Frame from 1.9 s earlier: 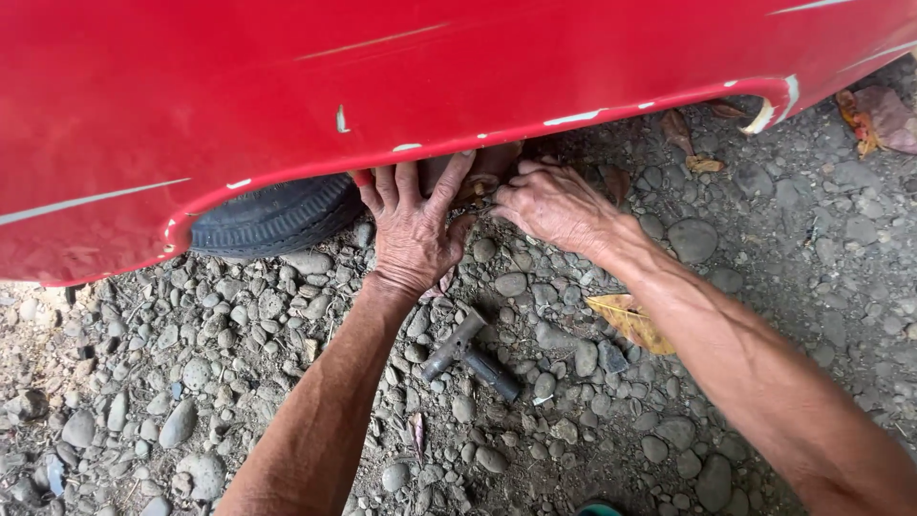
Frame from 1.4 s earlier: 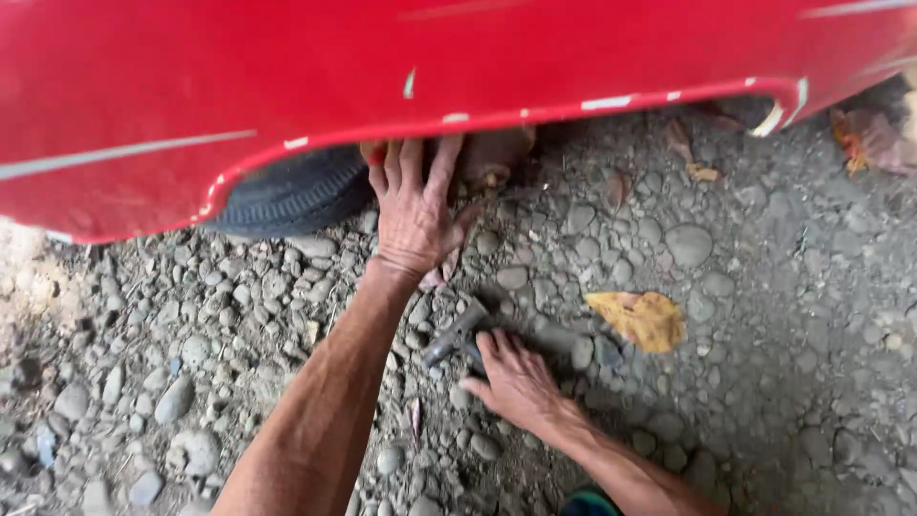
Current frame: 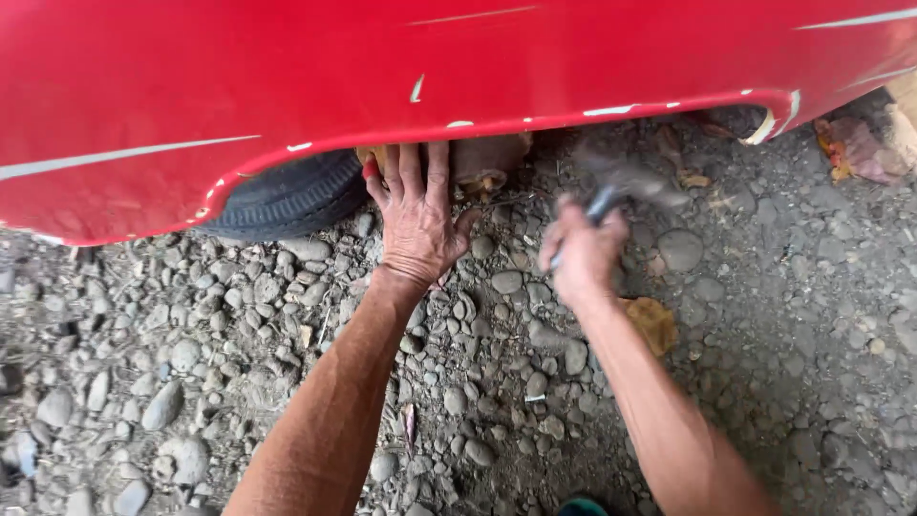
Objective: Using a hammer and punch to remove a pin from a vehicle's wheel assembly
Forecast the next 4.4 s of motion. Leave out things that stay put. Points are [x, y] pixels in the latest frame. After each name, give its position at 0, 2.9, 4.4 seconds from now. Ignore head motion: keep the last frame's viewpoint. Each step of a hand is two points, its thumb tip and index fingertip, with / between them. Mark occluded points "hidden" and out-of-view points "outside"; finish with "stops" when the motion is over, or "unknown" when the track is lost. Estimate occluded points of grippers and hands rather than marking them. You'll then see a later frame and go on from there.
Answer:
short metal hammer: [610, 192] [456, 367] [626, 207]
right hand: [558, 204]/[563, 213] [519, 225]/[505, 206] [599, 208]/[579, 229]

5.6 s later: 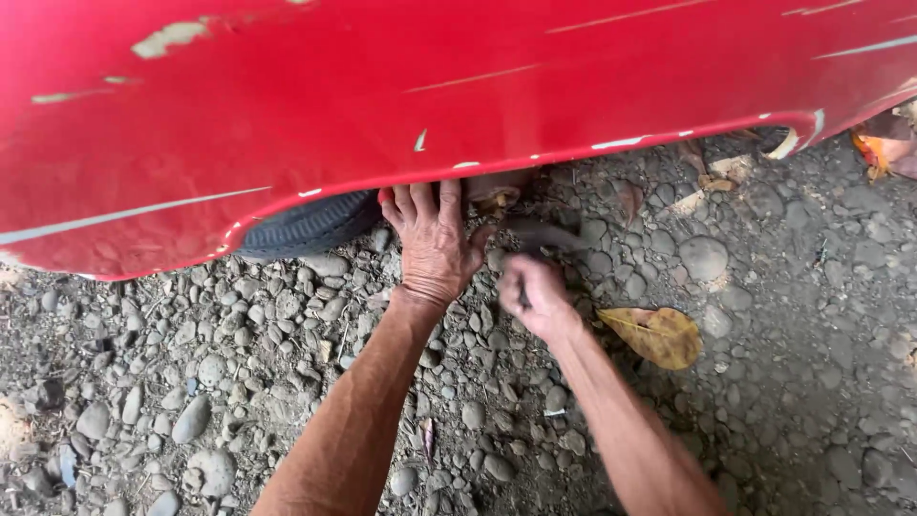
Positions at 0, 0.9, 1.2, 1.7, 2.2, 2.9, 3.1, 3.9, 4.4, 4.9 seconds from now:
short metal hammer: [536, 245] [480, 365] [480, 365] [480, 365] [483, 361] [617, 206] [615, 207] [523, 244] [472, 363] [472, 363]
right hand: [512, 253]/[517, 268] [474, 247]/[471, 253] [475, 244]/[470, 256] [512, 243]/[519, 224] [484, 376]/[495, 347] [607, 210]/[589, 221] [610, 210]/[593, 223] [522, 249]/[508, 264] [476, 262]/[484, 251] [519, 236]/[515, 224]

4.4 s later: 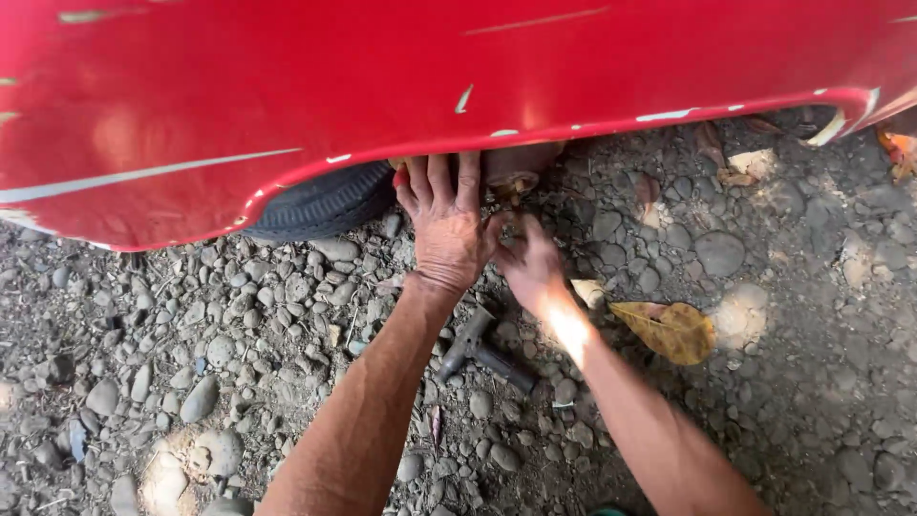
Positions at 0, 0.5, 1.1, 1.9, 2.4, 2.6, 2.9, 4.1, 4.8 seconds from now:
short metal hammer: [481, 353] [481, 353] [481, 353] [715, 190] [669, 206] [555, 206] [567, 226] [475, 360] [482, 348]
right hand: [486, 246]/[495, 235] [532, 221]/[529, 208] [531, 216]/[530, 208] [690, 197]/[650, 201] [645, 203]/[615, 221] [553, 220]/[541, 246] [557, 219]/[538, 245] [531, 229]/[532, 216] [491, 362]/[497, 339]

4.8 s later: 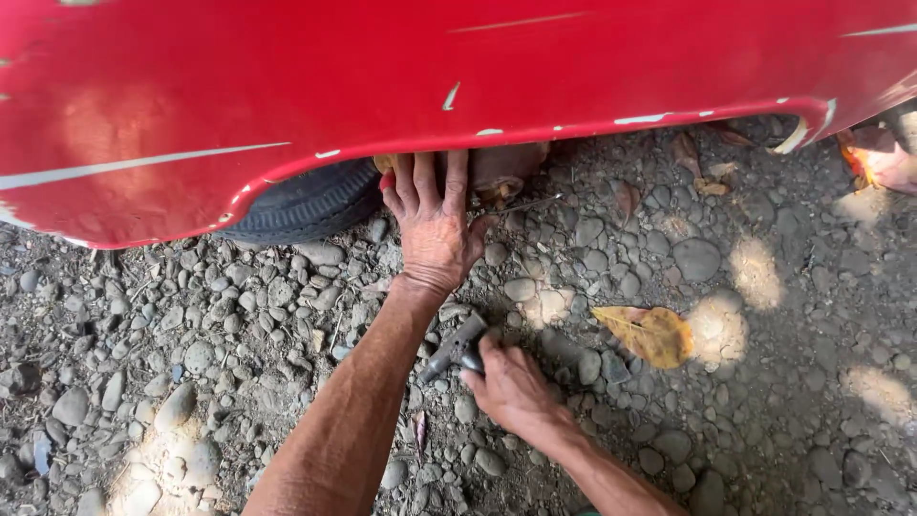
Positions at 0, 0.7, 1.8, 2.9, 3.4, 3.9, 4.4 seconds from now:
short metal hammer: [467, 355] [656, 203] [551, 218] [474, 363] [474, 363] [505, 339] [574, 217]
left hand: [490, 220]/[460, 143] [495, 226]/[464, 144] [487, 238]/[453, 155] [485, 238]/[456, 152] [491, 227]/[454, 153] [487, 225]/[456, 149] [488, 234]/[457, 150]
right hand: [477, 370]/[483, 346] [634, 228]/[609, 221] [551, 220]/[536, 251] [502, 233]/[509, 227] [472, 365]/[498, 330] [509, 358]/[503, 341] [555, 224]/[552, 238]

